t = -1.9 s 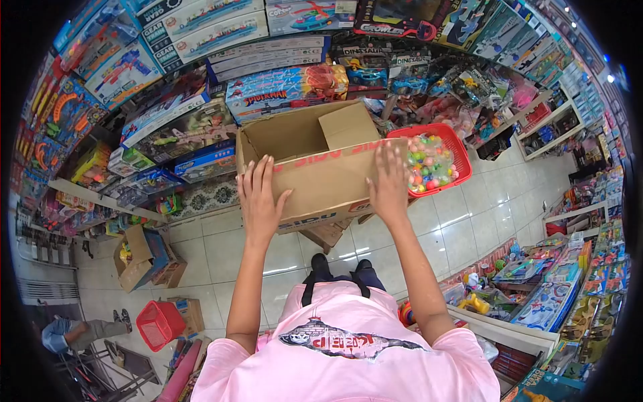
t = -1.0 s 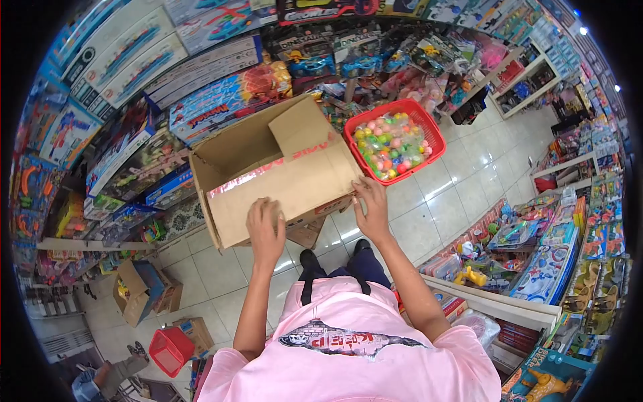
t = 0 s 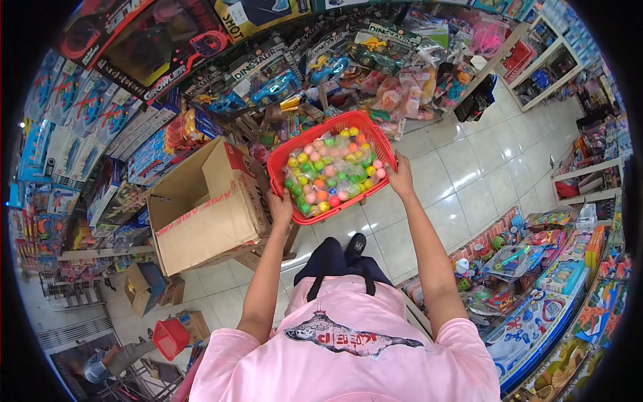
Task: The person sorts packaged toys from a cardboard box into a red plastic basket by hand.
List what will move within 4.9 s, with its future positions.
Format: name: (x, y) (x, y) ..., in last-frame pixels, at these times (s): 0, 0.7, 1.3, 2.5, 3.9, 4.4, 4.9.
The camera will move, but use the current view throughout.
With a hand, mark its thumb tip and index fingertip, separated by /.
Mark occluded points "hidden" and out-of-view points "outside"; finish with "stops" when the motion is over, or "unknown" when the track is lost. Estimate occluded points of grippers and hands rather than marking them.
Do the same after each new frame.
red basket of colorful balls: (333, 167) (332, 165) (391, 168) (511, 184) (491, 181) stops
left hand: (286, 188)/(274, 187) (281, 181)/(274, 183) (347, 142)/(346, 136) (505, 149)/(503, 146) (487, 159)/(484, 157) (494, 150)/(490, 150) (480, 148)/(477, 150)
right hand: (387, 164)/(397, 150) (378, 134)/(383, 139) (437, 180)/(437, 176) (527, 214)/(527, 214) (501, 200)/(502, 203) (513, 203)/(514, 204) (520, 200)/(518, 201)

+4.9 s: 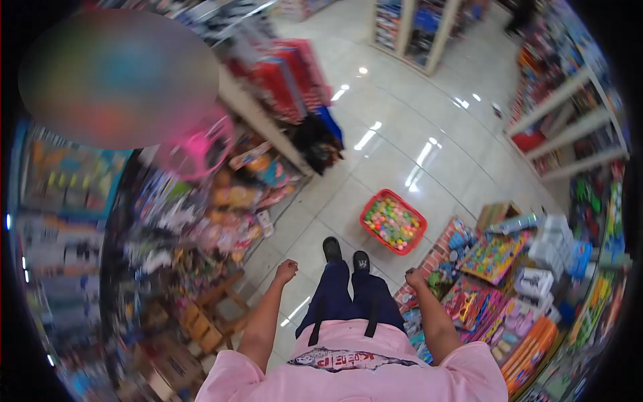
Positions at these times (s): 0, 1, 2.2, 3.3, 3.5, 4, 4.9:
left hand: (296, 264)/(296, 264) (306, 379)/(310, 377) outside outside outside outside outside
right hand: (406, 274)/(407, 272) (300, 295)/(303, 292) (217, 369)/(219, 367) (204, 382)/(207, 381) (198, 385)/(199, 383) outside/(187, 401) outside

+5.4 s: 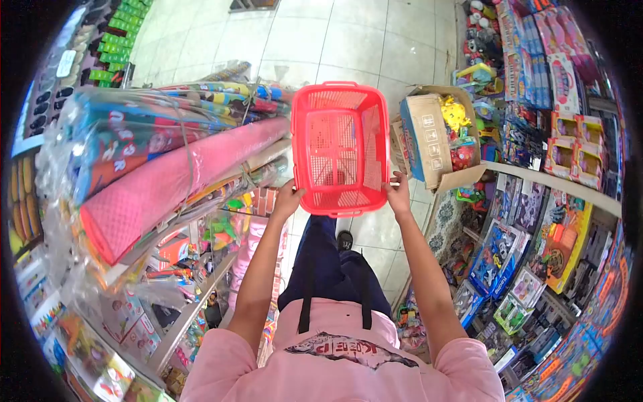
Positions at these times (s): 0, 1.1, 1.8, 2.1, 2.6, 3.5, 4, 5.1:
empty red plastic basket: (341, 149) (334, 314) (316, 361) (317, 370) (320, 394) outside outside outside
left hand: (304, 188)/(303, 182) (292, 338)/(292, 328) (280, 379)/(283, 374) (286, 385)/(287, 379) outside outside outside outside
right hand: (384, 182)/(394, 172) (375, 347)/(372, 336) (340, 382)/(344, 373) (340, 391)/(342, 384) outside outside outside outside

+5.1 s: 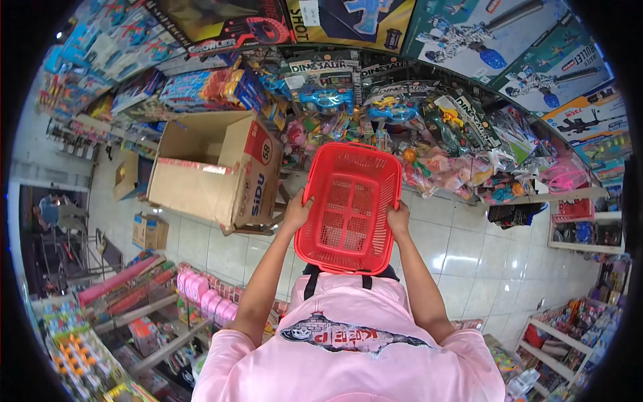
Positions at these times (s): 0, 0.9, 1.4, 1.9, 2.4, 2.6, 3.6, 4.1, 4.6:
brown SiDU cardboard box: (216, 171) (216, 171) (216, 171) (216, 171) (216, 171) (214, 164) (220, 163) (225, 162) (199, 175)
left hand: (312, 197)/(307, 192) (294, 205)/(304, 215) (250, 308)/(249, 311) (221, 277)/(225, 280) (148, 211)/(161, 206) (143, 198)/(155, 193) (144, 206)/(145, 200) (152, 191)/(153, 184) (139, 217)/(143, 210)
right hand: (390, 205)/(390, 199) (393, 230)/(381, 229) (344, 341)/(339, 347) (329, 292)/(329, 295) (220, 231)/(228, 227) (169, 216)/(169, 207) (159, 198)/(162, 192) (226, 198)/(244, 197) (202, 205)/(214, 201)

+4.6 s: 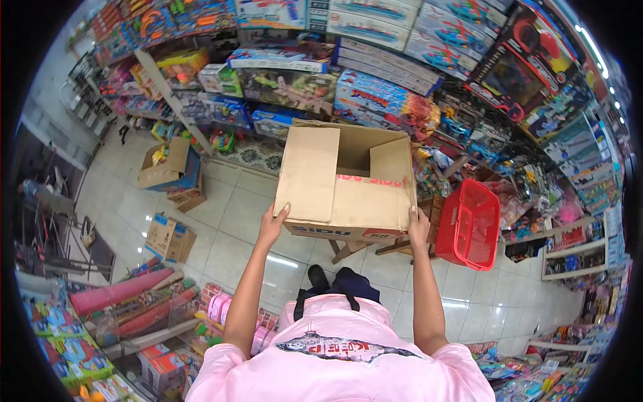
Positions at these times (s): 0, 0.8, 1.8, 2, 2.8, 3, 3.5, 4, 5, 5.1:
brown SiDU cardboard box: (346, 181) (226, 212) (164, 225) (153, 226) (138, 233) (142, 234) (141, 226) stops
left hand: (288, 206)/(285, 200) (189, 257)/(190, 256) (141, 260)/(146, 264) (136, 261)/(139, 264) (136, 262)/(131, 267) (139, 262)/(133, 271) (157, 268)/(155, 272) (175, 217)/(180, 223) (160, 172)/(164, 179) (158, 173)/(161, 179)
right hand: (413, 207)/(414, 206) (269, 176)/(273, 176) (172, 181)/(178, 181) (158, 183)/(164, 183) (147, 207)/(148, 203) (155, 209)/(155, 203) (186, 190)/(189, 191) (201, 149)/(205, 148) (175, 145)/(183, 147) (173, 144)/(180, 146)

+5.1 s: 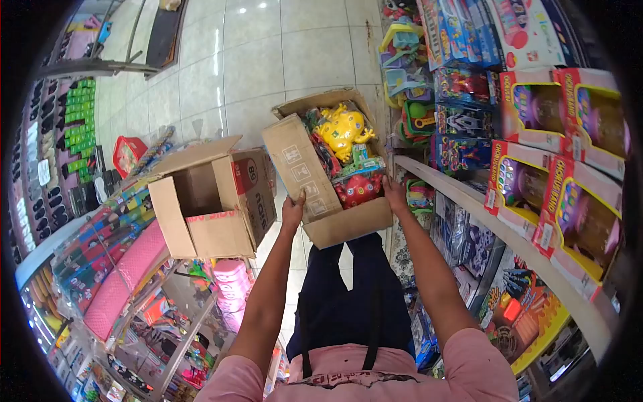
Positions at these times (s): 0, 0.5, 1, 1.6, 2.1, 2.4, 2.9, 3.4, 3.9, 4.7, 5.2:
blue and brown cardboard box of packaged toys: (329, 166) (338, 222) (361, 330) (346, 394) outside outside outside outside outside outside outside
left hand: (304, 191)/(301, 190) (287, 224)/(283, 217) (318, 320)/(313, 304) (345, 398)/(347, 386) outside outside outside outside outside outside outside
right hand: (381, 176)/(384, 178) (390, 255)/(387, 259) (371, 362)/(365, 356) (314, 397)/(308, 391) outside outside outside outside outside outside outside

